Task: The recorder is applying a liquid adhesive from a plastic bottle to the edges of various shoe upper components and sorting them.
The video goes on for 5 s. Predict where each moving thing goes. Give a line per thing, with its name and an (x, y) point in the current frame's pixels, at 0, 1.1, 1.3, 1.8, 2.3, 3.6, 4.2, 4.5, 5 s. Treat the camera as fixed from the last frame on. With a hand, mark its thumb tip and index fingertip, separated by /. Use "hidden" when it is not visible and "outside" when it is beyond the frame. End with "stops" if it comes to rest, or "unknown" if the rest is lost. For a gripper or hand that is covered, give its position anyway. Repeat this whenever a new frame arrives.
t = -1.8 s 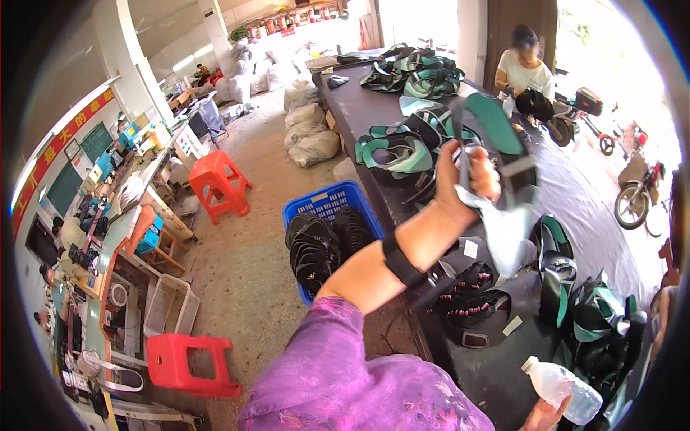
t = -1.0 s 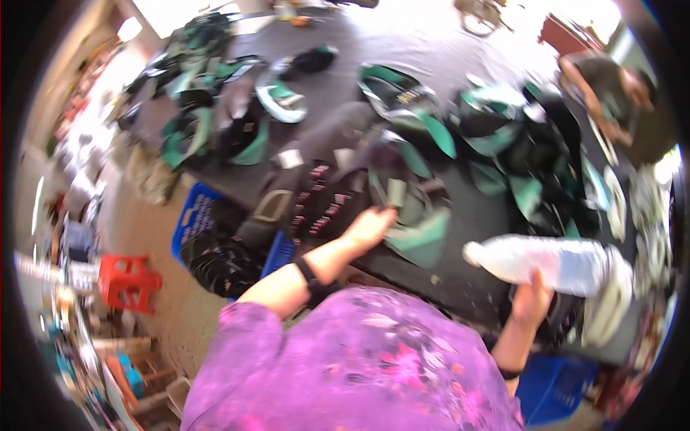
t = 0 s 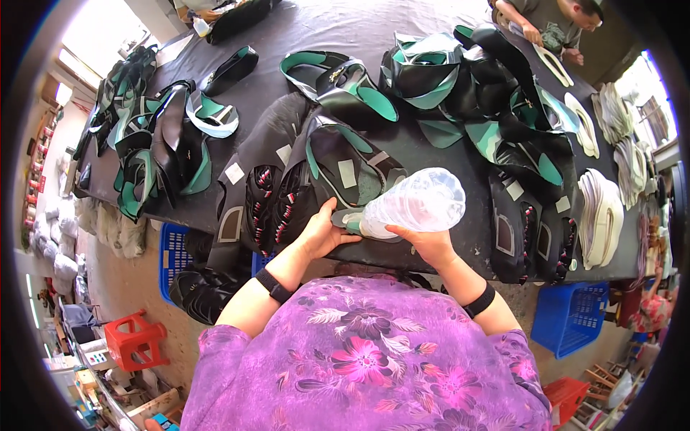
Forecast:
clear plastic glue bottle: (415, 205) (493, 186) (553, 217) (583, 247) (583, 279) (497, 201) (540, 233) (487, 201) (425, 163)
black shoe upper with green lining: (350, 178) (359, 185) (360, 179) outside (563, 36) hidden hidden hidden hidden
black shoe upper with green lining: (208, 113) (208, 113) (208, 113) (208, 113) (208, 113) (207, 112) (347, 154) (355, 166) (351, 164)
left hand: (334, 199)/(358, 205) (326, 129)/(332, 117) (317, 121)/(328, 113) (381, 25)/(386, 18) (525, 65)/(513, 49) (216, 122)/(217, 123) (379, 223)/(379, 213) (364, 232)/(375, 222) (325, 151)/(318, 130)
right hand: (388, 232)/(402, 195) (488, 198)/(493, 175) (563, 230)/(559, 208) (594, 261)/(592, 237) (590, 291)/(589, 270) (521, 213)/(507, 184) (549, 244)/(555, 221) (470, 209)/(488, 187) (402, 184)/(415, 161)

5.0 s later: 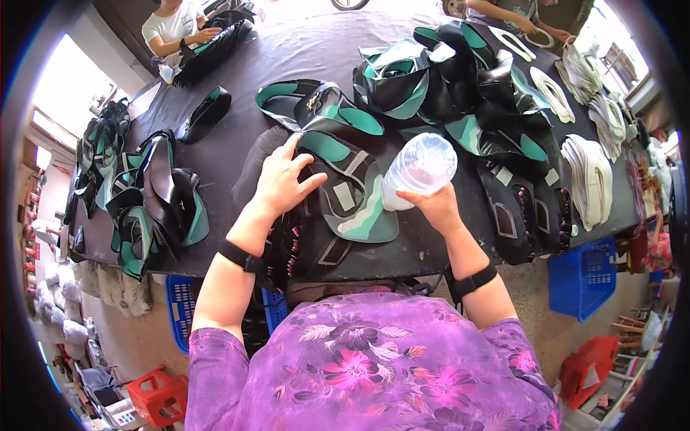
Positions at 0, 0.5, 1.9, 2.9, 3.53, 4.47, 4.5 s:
clear plastic glue bottle: (419, 170) (402, 199) (558, 234) (342, 145) (257, 144) hidden hidden
black shoe upper with green lining: (347, 185) (343, 186) (389, 9) hidden hidden hidden hidden
left hand: (321, 177)/(310, 158) (311, 156)/(311, 128) (344, 30)/(344, 36) (306, 379)/(307, 378) (288, 338)/(292, 337) (296, 296)/(300, 296) (297, 296)/(300, 297)
right hand: (402, 195)/(409, 171) (373, 227)/(383, 195) (572, 246)/(564, 223) (353, 135)/(340, 134) (252, 133)/(252, 136) (245, 149)/(245, 151) (246, 149)/(246, 151)

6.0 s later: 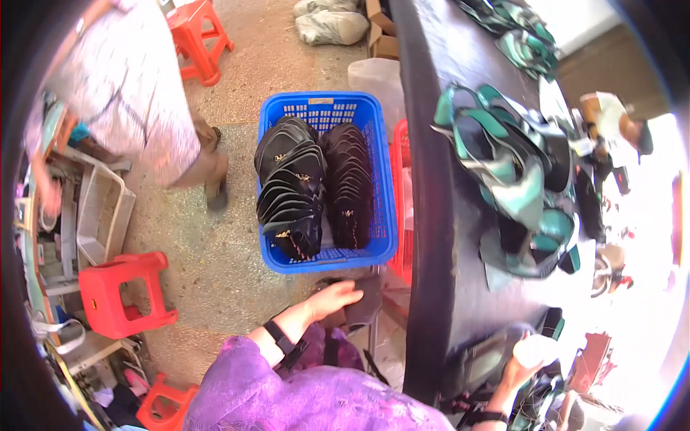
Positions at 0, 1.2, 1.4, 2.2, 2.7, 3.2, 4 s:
clear plastic glue bottle: (536, 351) outside outside outside outside outside outside
black shoe upper with grey lining and white label: (356, 300) (518, 363) (508, 360) stops
black shoe upper with green lining: hidden hidden hidden (552, 247) (548, 254) (543, 377) (513, 386)
left hand: (362, 294)/(367, 294) (501, 386)/(521, 367) (506, 360)/(522, 342) (522, 271)/(515, 256) (556, 244)/(551, 236) (551, 383)/(545, 375) (516, 370)/(530, 364)
right hand: (531, 346)/(539, 336) outside outside outside outside outside outside

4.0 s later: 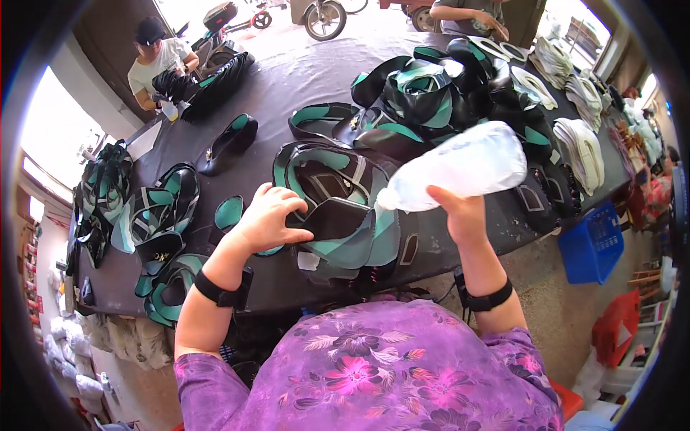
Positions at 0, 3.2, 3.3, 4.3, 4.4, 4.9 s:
clear plastic glue bottle: (456, 168) (354, 218) (354, 231) (367, 224) (383, 227) (530, 192)
black shoe upper with green lining: (340, 215) (274, 282) (273, 282) (275, 291) (272, 289) (281, 280)
left hand: (306, 237)/(303, 208) (209, 283)/(228, 278) (208, 282)/(227, 277) (213, 300)/(234, 294) (211, 301)/(233, 293) (213, 287)/(237, 275)
right hand: (433, 191)/(444, 160) (327, 261)/(333, 214) (328, 271)/(330, 225) (336, 261)/(337, 208) (351, 269)/(355, 208) (555, 195)/(536, 178)

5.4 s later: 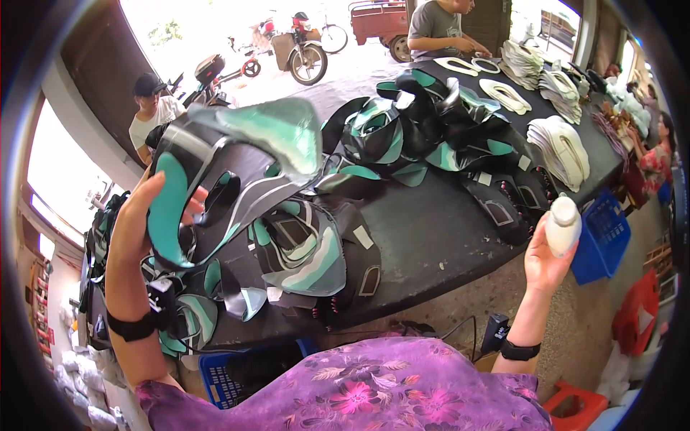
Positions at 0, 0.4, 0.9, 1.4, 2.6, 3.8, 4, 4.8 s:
clear plastic glue bottle: (563, 226) (597, 265) (525, 254) (373, 230) (490, 233) (564, 281) (561, 283) (346, 206)
black shoe upper with green lining: (232, 172) (286, 120) (352, 125) (352, 125) (352, 125) hidden hidden hidden
black shoe upper with green lining: (298, 248) (298, 248) (298, 248) (291, 249) (289, 249) (379, 91) (395, 104) (329, 137)
black shoe upper with green lining: hidden hidden hidden hidden hidden (323, 252) (323, 252) (302, 241)
left hand: (160, 171)/(187, 179) (247, 96)/(258, 109) (307, 118)/(302, 119) (263, 223)/(263, 204) (257, 202)/(262, 195) (356, 87)/(357, 99) (371, 94)/(370, 103) (261, 219)/(258, 199)
right hand: (578, 239)/(565, 213) (602, 280)/(601, 257) (544, 260)/(536, 240) (351, 258)/(361, 226) (505, 235)/(495, 219) (578, 283)/(570, 272) (574, 284)/(566, 274) (328, 233)/(335, 207)

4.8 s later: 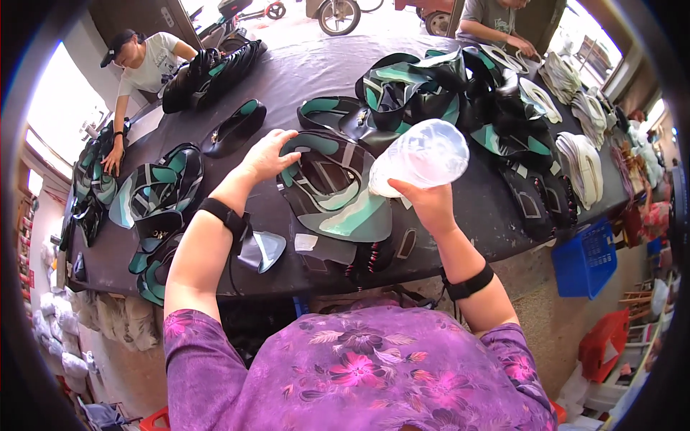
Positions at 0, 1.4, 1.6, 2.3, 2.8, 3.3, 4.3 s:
clear plastic glue bottle: (419, 159) (433, 189) (451, 196) (558, 245) (518, 214) (425, 158) (371, 173)
black shoe upper with green lining: (336, 189) (336, 186) (338, 187) (357, 57) (377, 87) stops
left hand: (295, 156)/(295, 134) (292, 147)/(294, 136) (291, 146)/(288, 142) (339, 69)/(344, 82) (313, 120)/(304, 100) (288, 161)/(279, 139) (284, 159)/(286, 159)
right hand: (395, 184)/(405, 157) (409, 212)/(419, 187) (450, 207)/(447, 189) (572, 253)/(563, 236) (526, 221)/(524, 203) (403, 176)/(412, 150) (357, 205)/(361, 179)

